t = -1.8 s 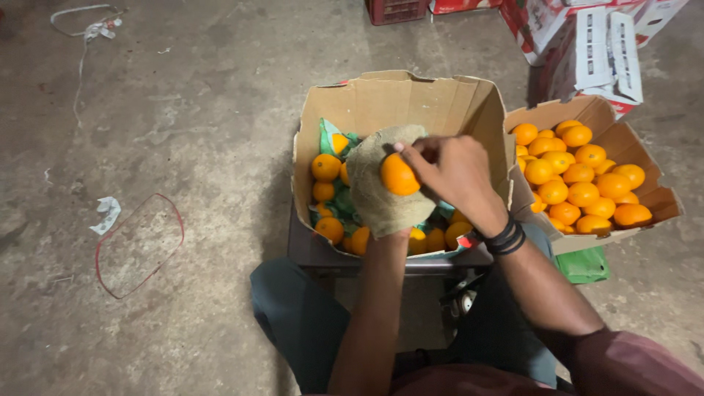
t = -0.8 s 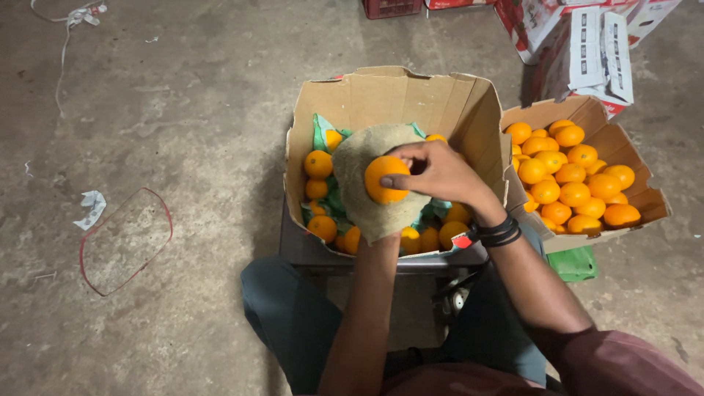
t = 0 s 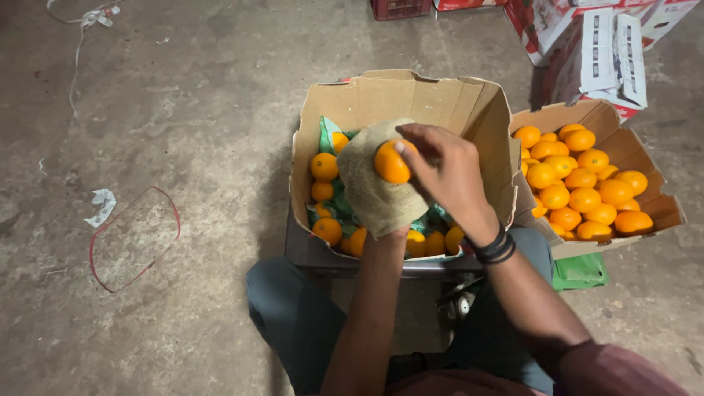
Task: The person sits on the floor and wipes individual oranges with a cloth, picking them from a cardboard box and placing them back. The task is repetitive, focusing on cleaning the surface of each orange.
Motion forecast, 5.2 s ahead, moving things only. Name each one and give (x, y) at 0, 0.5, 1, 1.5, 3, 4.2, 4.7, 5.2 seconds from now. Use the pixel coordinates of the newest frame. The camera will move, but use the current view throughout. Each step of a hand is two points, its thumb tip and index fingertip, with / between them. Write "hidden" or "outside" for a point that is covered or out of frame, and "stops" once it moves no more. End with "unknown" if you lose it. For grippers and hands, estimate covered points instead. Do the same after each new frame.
beige wiping cloth: (377, 180) (372, 181) (372, 183) (371, 185) (369, 178) (369, 176) (370, 180) (386, 144)
large orange: (396, 161) (389, 164) (385, 169) (390, 179) (385, 171) (384, 177) (390, 168) (414, 135)
left hand: (358, 162)/(381, 141) (361, 163)/(381, 141) (364, 160)/(388, 145) (363, 165)/(386, 147) (361, 163)/(380, 140) (361, 164)/(377, 143) (360, 167)/(377, 144) (378, 122)/(400, 104)
right hand: (398, 153)/(403, 128) (390, 170)/(389, 135) (389, 177)/(384, 143) (395, 184)/(387, 154) (394, 184)/(391, 149) (396, 196)/(389, 149) (396, 184)/(393, 145) (414, 155)/(426, 116)

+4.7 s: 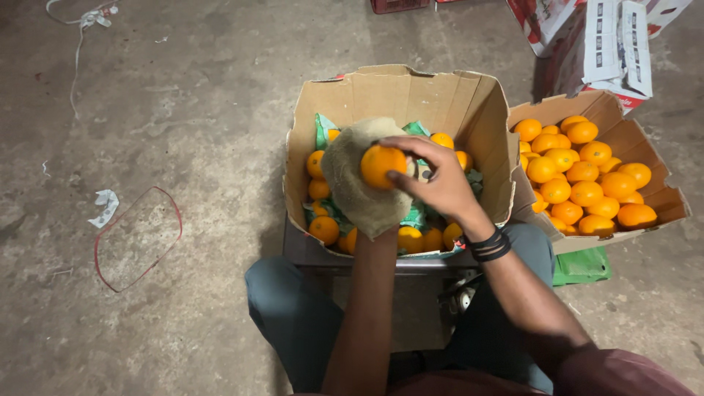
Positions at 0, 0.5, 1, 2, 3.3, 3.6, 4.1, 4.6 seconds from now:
beige wiping cloth: (365, 178) (380, 142) (394, 128) (387, 133) (382, 143) (378, 148) (376, 147) (374, 143)
large orange: (384, 166) (407, 133) (409, 134) (413, 120) (405, 127) (400, 143) (391, 139) (396, 157)
left hand: (355, 166)/(372, 143) (371, 120)/(394, 101) (377, 112)/(403, 95) (378, 101)/(406, 87) (372, 122)/(389, 100) (366, 131)/(396, 107) (369, 129)/(384, 108) (368, 128)/(381, 107)
right hand: (388, 183)/(384, 143) (407, 153)/(419, 113) (404, 155)/(413, 117) (418, 132)/(429, 102) (403, 151)/(416, 111) (413, 154)/(415, 118) (403, 148)/(409, 115) (412, 155)/(404, 129)

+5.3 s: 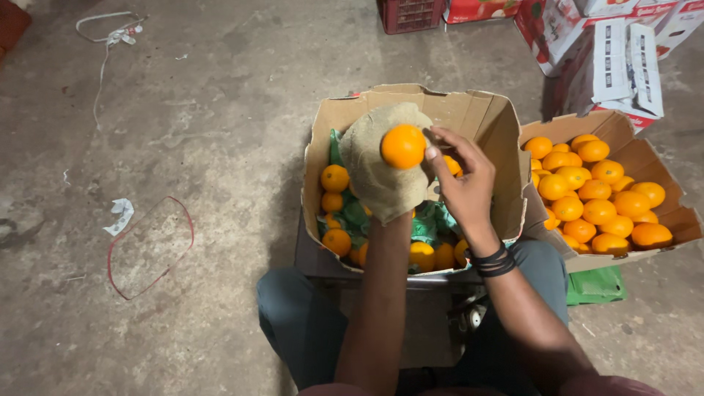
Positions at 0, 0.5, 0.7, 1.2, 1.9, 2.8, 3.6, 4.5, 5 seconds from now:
large orange: (404, 146) (418, 145) (414, 152) (421, 147) (418, 160) (433, 142) (440, 170) (628, 181) (628, 181)
left hand: (375, 143)/(386, 121) (401, 135)/(407, 112) (382, 137)/(402, 117) unknown
right hand: (429, 154)/(431, 129) (418, 165)/(433, 125) (427, 157)/(429, 124) (424, 157)/(434, 121) (423, 160)/(417, 130) (446, 142)/(453, 121) (423, 188)/(437, 144) (422, 180)/(409, 155) (416, 194)/(410, 180)

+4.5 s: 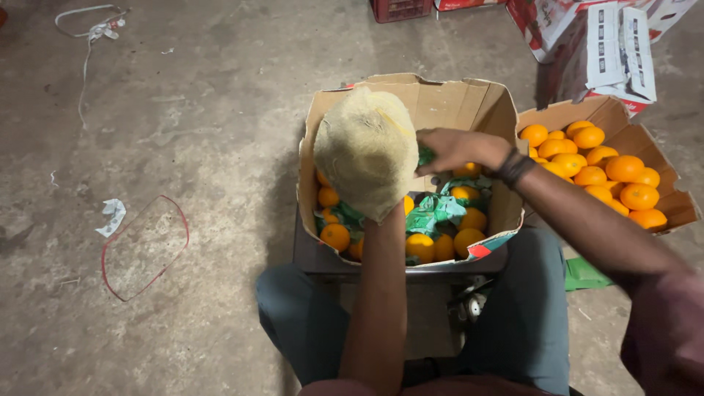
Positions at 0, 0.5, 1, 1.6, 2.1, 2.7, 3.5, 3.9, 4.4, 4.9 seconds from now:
beige wiping cloth: (366, 152) (362, 154) (349, 154) (357, 162) (376, 169) (374, 172) (379, 176) (377, 183) (373, 179) (384, 182)
small yellowish orange: (406, 205) (406, 205) (399, 201) (412, 127) (410, 173) (399, 159) (404, 173) (402, 165) (395, 179) (411, 183)
left hand: (357, 146)/(372, 128) (352, 151)/(366, 133) (346, 154)/(360, 136) (343, 150)/(359, 132) (362, 148)/(380, 129) (363, 153)/(381, 133) (358, 164)/(376, 144) (376, 156)/(388, 138) (361, 156)/(382, 136) (373, 163)/(392, 143)
right hand: (416, 175)/(402, 150) (410, 188)/(403, 174) (402, 207)/(393, 193) (418, 146)/(424, 114) (407, 185)/(405, 143) (398, 180)/(410, 139) (420, 152)/(414, 140) (394, 177)/(404, 142) (406, 173)/(395, 160) (411, 182)/(413, 160)

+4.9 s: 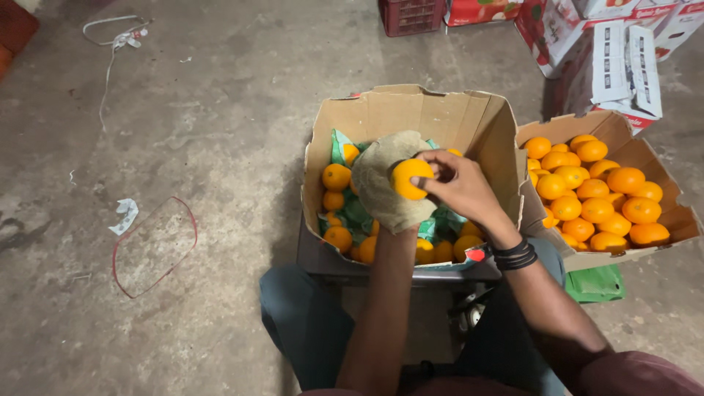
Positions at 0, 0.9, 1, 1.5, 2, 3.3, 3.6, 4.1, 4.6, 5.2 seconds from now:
small yellowish orange: (412, 179) (404, 163) (404, 164) (399, 160) (401, 171) (411, 144) (404, 172) (405, 164) (401, 155) (394, 165)
left hand: (378, 163)/(397, 144) (392, 160)/(397, 142) (380, 164)/(393, 145) (370, 160)/(387, 139) (386, 156)/(396, 136) (430, 151)/(414, 127) (388, 155)/(399, 135) (381, 155)/(396, 134) (372, 159)/(388, 138) (365, 166)/(382, 142)
right hand: (414, 181)/(416, 160) (410, 169)/(412, 144) (406, 187)/(403, 146) (407, 160)/(416, 134) (409, 168)/(400, 146) (411, 157)/(413, 122) (404, 184)/(391, 150) (406, 182)/(402, 142) (404, 175)/(406, 136) (400, 187)/(395, 143)

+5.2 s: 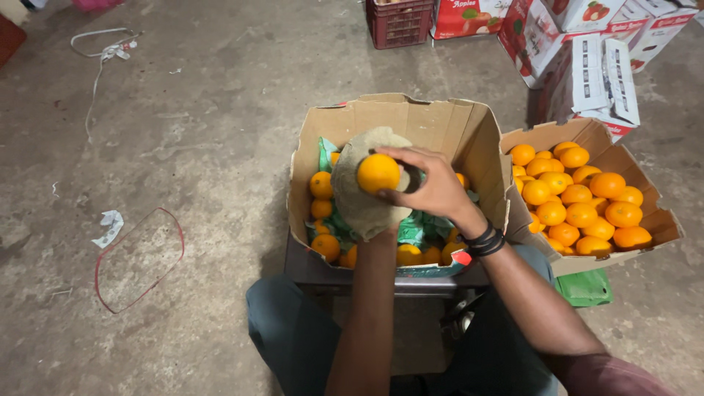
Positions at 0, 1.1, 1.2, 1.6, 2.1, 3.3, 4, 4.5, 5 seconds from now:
small yellowish orange: (378, 174) (383, 164) (379, 176) (383, 165) (388, 181) (385, 172) (392, 148) (393, 152) (398, 149)
left hand: (351, 175)/(368, 152) (361, 173)/(368, 151) (356, 176)/(368, 153) (351, 171)/(366, 150) (355, 176)/(368, 154) (362, 167)/(376, 146) stops
right hand: (383, 196)/(378, 152) (380, 185)/(380, 145) (381, 196)/(375, 149) (384, 182)/(386, 145) (393, 196)/(380, 151) (386, 195)/(380, 149) (388, 173)/(391, 133) (386, 176)/(393, 134) (390, 175)/(398, 128)

